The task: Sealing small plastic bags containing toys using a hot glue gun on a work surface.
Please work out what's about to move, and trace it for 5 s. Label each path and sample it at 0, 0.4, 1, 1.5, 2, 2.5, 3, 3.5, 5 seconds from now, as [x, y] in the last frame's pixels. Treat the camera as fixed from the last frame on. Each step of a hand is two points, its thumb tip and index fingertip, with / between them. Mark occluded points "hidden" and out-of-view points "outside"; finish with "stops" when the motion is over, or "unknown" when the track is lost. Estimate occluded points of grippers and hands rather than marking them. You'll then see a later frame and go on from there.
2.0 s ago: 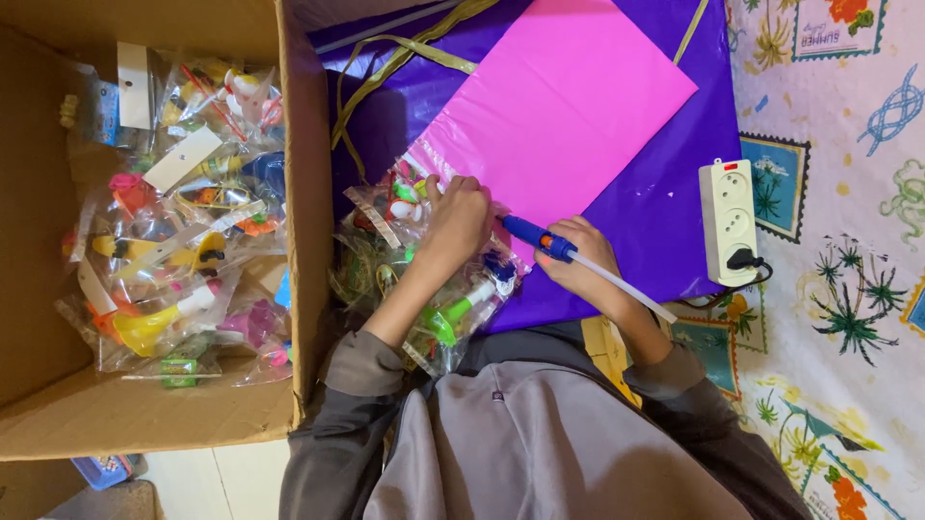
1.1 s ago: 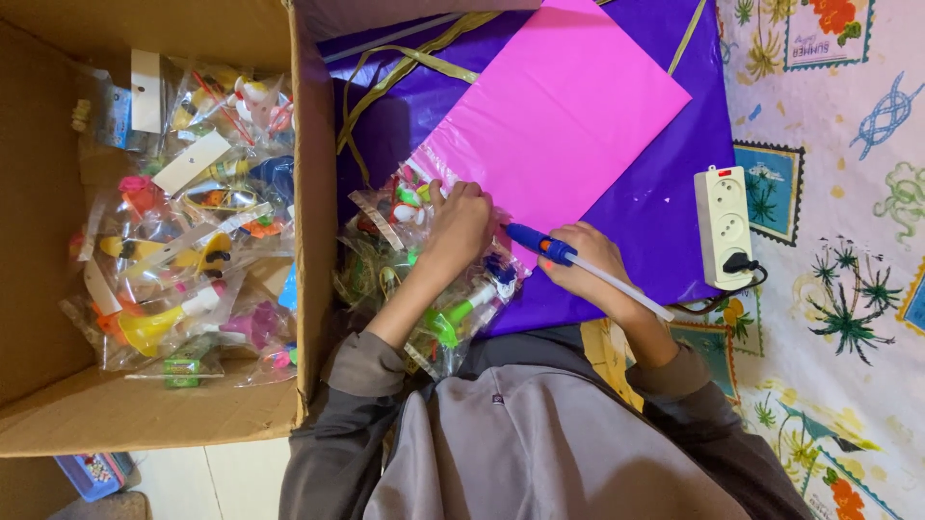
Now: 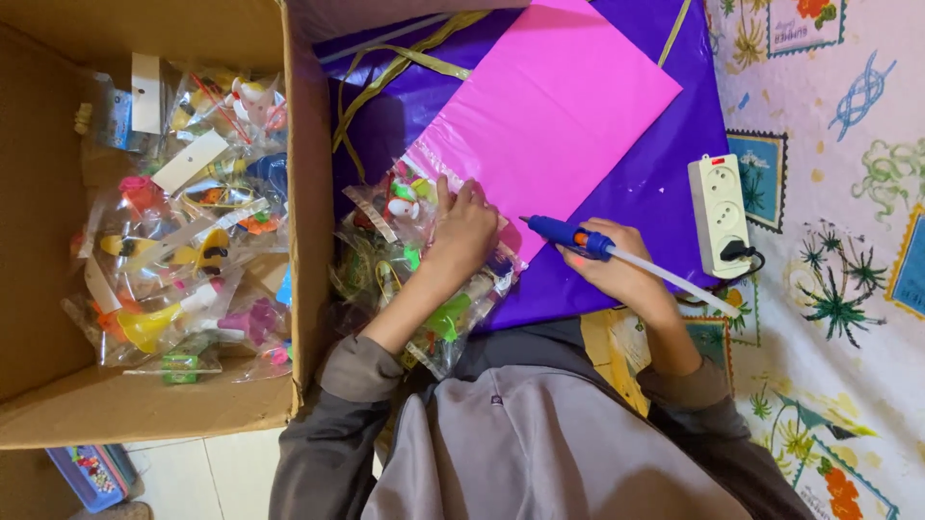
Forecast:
blue hot glue gun: [569, 237] [562, 246] [547, 251] [537, 246] [537, 246] [539, 249] [542, 252] [561, 255] [546, 258]
right hand: [567, 247]/[581, 258] [554, 257]/[570, 264] [541, 262]/[558, 266] [534, 260]/[548, 262] [536, 261]/[548, 264] [541, 264]/[551, 273] [542, 269]/[552, 270] [554, 271]/[566, 278] [546, 277]/[551, 264]

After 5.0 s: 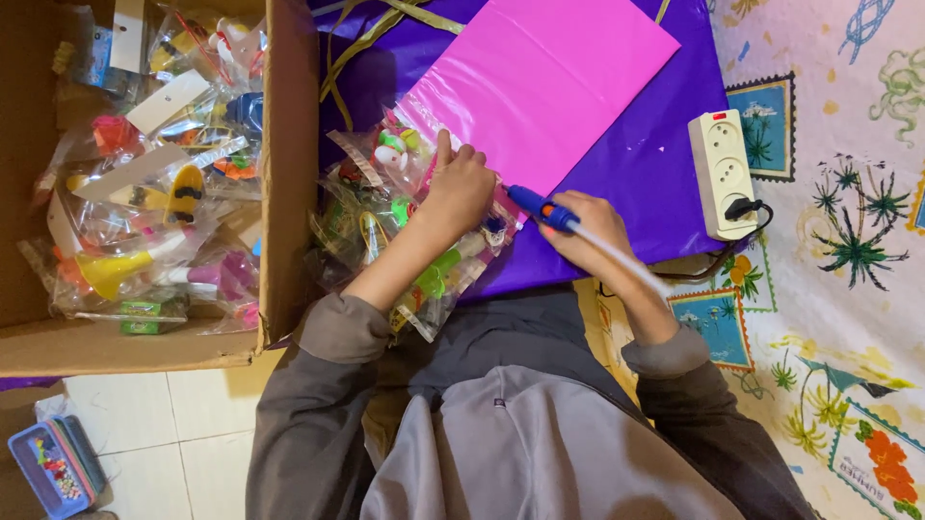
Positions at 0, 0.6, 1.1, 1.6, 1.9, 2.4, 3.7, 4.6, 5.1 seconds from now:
blue hot glue gun: [542, 209] [562, 199] [565, 195] [573, 192] [591, 199] stops
left hand: [484, 185]/[484, 182] [487, 190]/[486, 185] [490, 189]/[485, 186] [477, 172]/[476, 165] [473, 171]/[469, 165] [478, 173]/[470, 164] [465, 158]/[457, 150] [466, 160]/[459, 151] [472, 162]/[462, 153]
right hand: [543, 229]/[548, 215] [553, 214]/[567, 221] [555, 216]/[569, 208] [581, 228]/[590, 189] [607, 232]/[610, 190] [513, 207]/[501, 187] [511, 200]/[495, 180] [499, 197]/[491, 177] [506, 205]/[501, 189]

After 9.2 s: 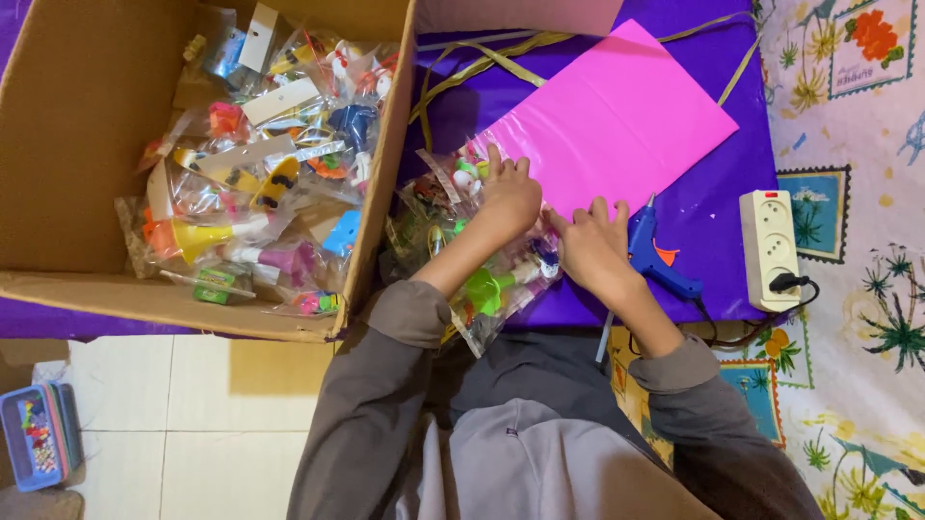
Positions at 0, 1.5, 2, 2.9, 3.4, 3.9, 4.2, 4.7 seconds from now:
left hand: [532, 200]/[525, 192] [539, 197]/[519, 183] [537, 201]/[517, 183] [513, 172]/[506, 165] [476, 214]/[467, 192] [467, 253]/[461, 239] [472, 256]/[464, 250] [472, 252]/[465, 248]
right hand: [564, 240]/[554, 217] [554, 225]/[547, 211] [561, 223]/[549, 216] [584, 240]/[572, 228] [557, 232]/[546, 219] [556, 231]/[544, 221] [561, 228]/[549, 215] [575, 241]/[562, 235]

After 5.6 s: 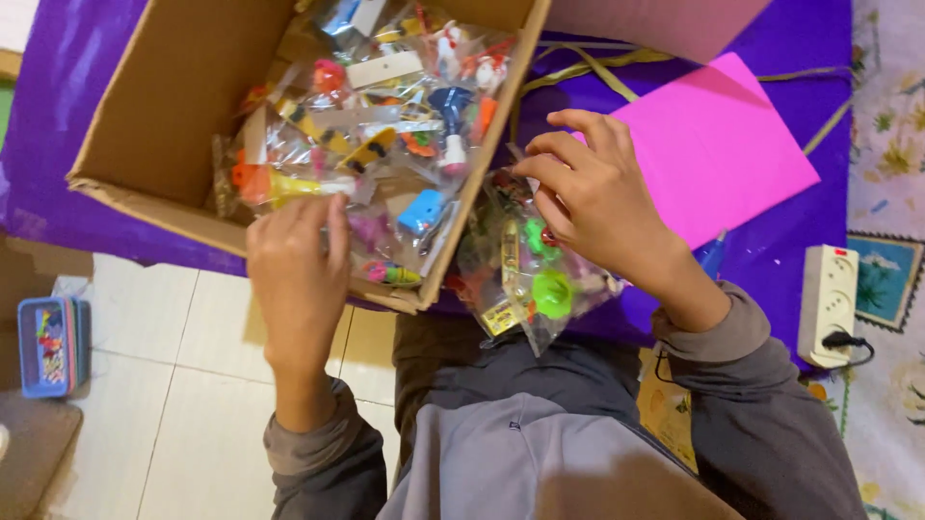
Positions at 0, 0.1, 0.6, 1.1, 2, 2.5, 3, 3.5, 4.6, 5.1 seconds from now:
bagged pink and orange toy: [330, 77] [330, 77] [330, 77] [330, 77] [330, 77] [342, 129] [513, 170] [569, 209] [323, 184] [296, 129]
bagged yellow toy skateboard: [371, 150] [371, 150] [371, 150] [341, 162] [369, 173] stops
left hand: [341, 203]/[342, 209] [348, 206]/[347, 216] [354, 211]/[349, 240] [348, 209]/[341, 231] [357, 219]/[343, 240] [354, 219]/[341, 236] [475, 203]/[459, 160] [552, 208]/[556, 156] [284, 168]/[248, 110] [269, 190]/[274, 149]
right hand: [548, 178]/[525, 176] [514, 178]/[494, 175] [405, 147]/[386, 137] [377, 203]/[325, 168] [361, 148]/[350, 135] [334, 114]/[327, 128] [510, 118]/[500, 89] [615, 169]/[607, 137] [543, 150]/[534, 148] [484, 85]/[474, 82]

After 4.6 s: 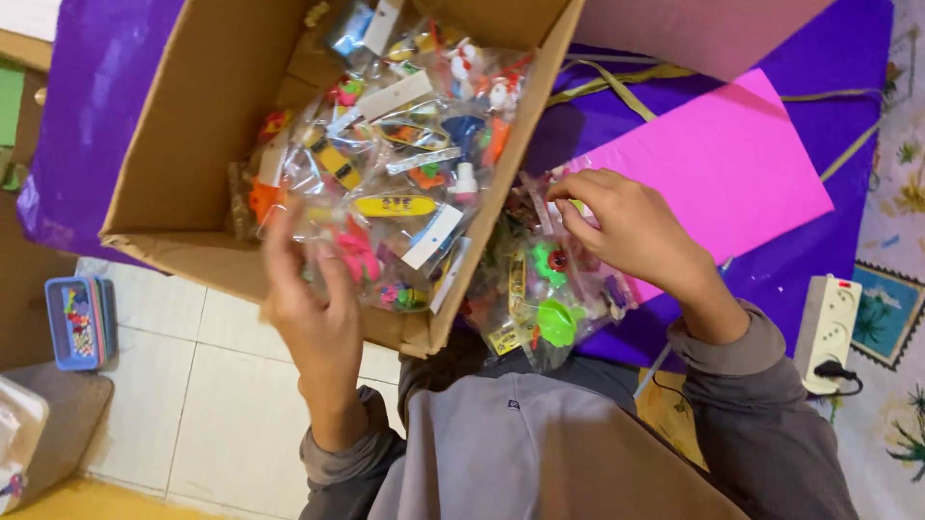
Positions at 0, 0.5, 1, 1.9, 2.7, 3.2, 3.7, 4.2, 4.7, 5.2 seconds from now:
bagged pink and orange toy: [356, 251] [333, 183] stops
bagged yellow and green toy: hidden hidden hidden [394, 119] [398, 136] [375, 120] [451, 242] [565, 286] [595, 335] [592, 351]
left hand: [323, 251]/[290, 204] [304, 249]/[308, 214] [329, 240]/[332, 208] [375, 237]/[346, 196] [376, 242]/[341, 212] [366, 242]/[340, 212] [464, 271]/[415, 198] [566, 286]/[538, 225] [598, 311]/[605, 301] [602, 315]/[605, 307]
right hand: [565, 209]/[556, 204] [510, 147]/[500, 143] [464, 155]/[469, 138] [421, 154]/[413, 156] [408, 148]/[392, 146] [397, 139]/[344, 85] [475, 264]/[425, 188] [596, 285]/[589, 284] [603, 332]/[598, 324] [611, 352]/[610, 337]

